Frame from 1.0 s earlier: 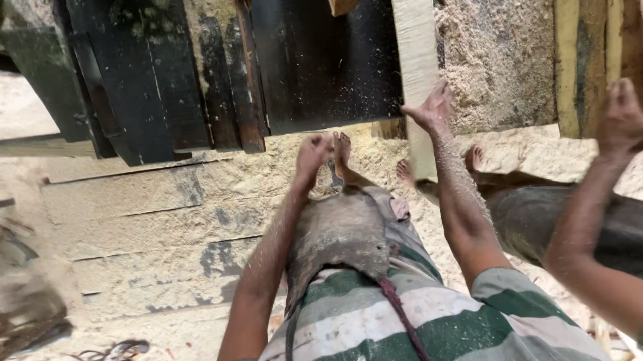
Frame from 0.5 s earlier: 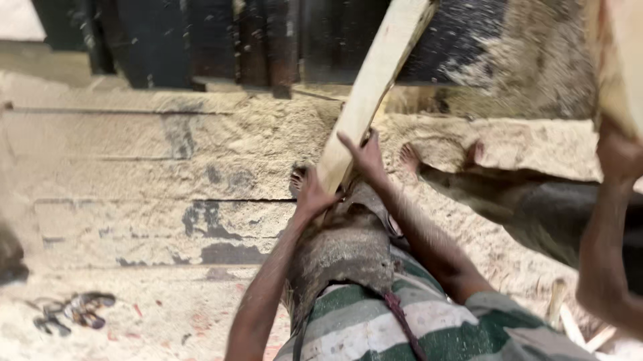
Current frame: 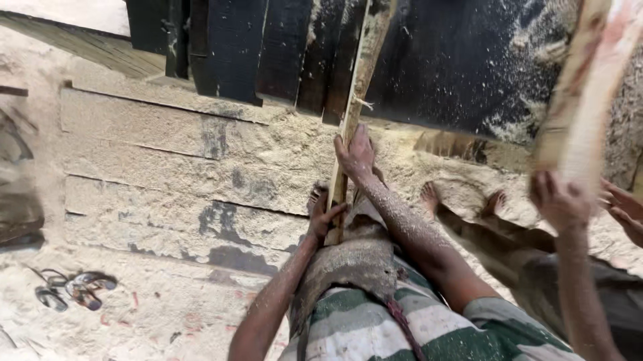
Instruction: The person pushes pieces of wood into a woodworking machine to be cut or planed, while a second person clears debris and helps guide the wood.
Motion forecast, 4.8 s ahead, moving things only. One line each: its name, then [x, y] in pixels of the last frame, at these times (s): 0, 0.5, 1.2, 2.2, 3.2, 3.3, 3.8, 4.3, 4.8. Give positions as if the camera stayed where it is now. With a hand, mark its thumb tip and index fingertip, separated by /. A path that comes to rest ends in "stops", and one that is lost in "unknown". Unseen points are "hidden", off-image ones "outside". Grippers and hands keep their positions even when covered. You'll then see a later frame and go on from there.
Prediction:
pale narrow plank with bark edge: [358, 105] [373, 43] outside outside hidden hidden hidden hidden hidden
curved plank with red stain: [585, 90] [585, 90] [585, 90] [585, 90] [530, 95] [525, 111] [480, 82] [388, 119] [381, 104]
left hand: [343, 205]/[339, 191] [357, 151]/[344, 143] [386, 48]/outside [378, 47]/[382, 17] [336, 46]/[337, 38] [346, 85]/[345, 80] [449, 160]/[426, 121] [355, 203]/[349, 197] [355, 182]/[351, 183]
right hand: [336, 137]/[363, 122] [353, 83]/[379, 71] outside [413, 5]/[403, 2] [513, 121]/[565, 106] [511, 130]/[566, 113] [474, 93]/[498, 91] [368, 168]/[394, 145] [370, 137]/[388, 118]

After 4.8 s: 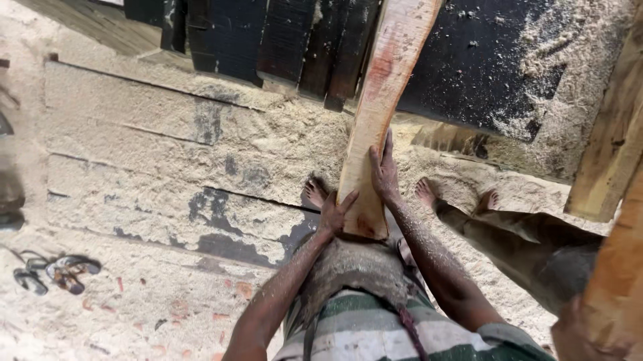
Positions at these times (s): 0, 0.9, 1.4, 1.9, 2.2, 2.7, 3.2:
curved plank with red stain: [380, 110] [442, 5] outside outside outside outside hidden
left hand: [355, 193]/[348, 192] [411, 125]/[386, 91] [419, 34]/outside [399, 57]/[391, 29] [390, 25]/outside [408, 19]/outside [356, 159]/[338, 144]
right hand: [373, 149]/[392, 130] [425, 71]/[441, 52] outside [433, 27]/[456, 7] outside outside unknown

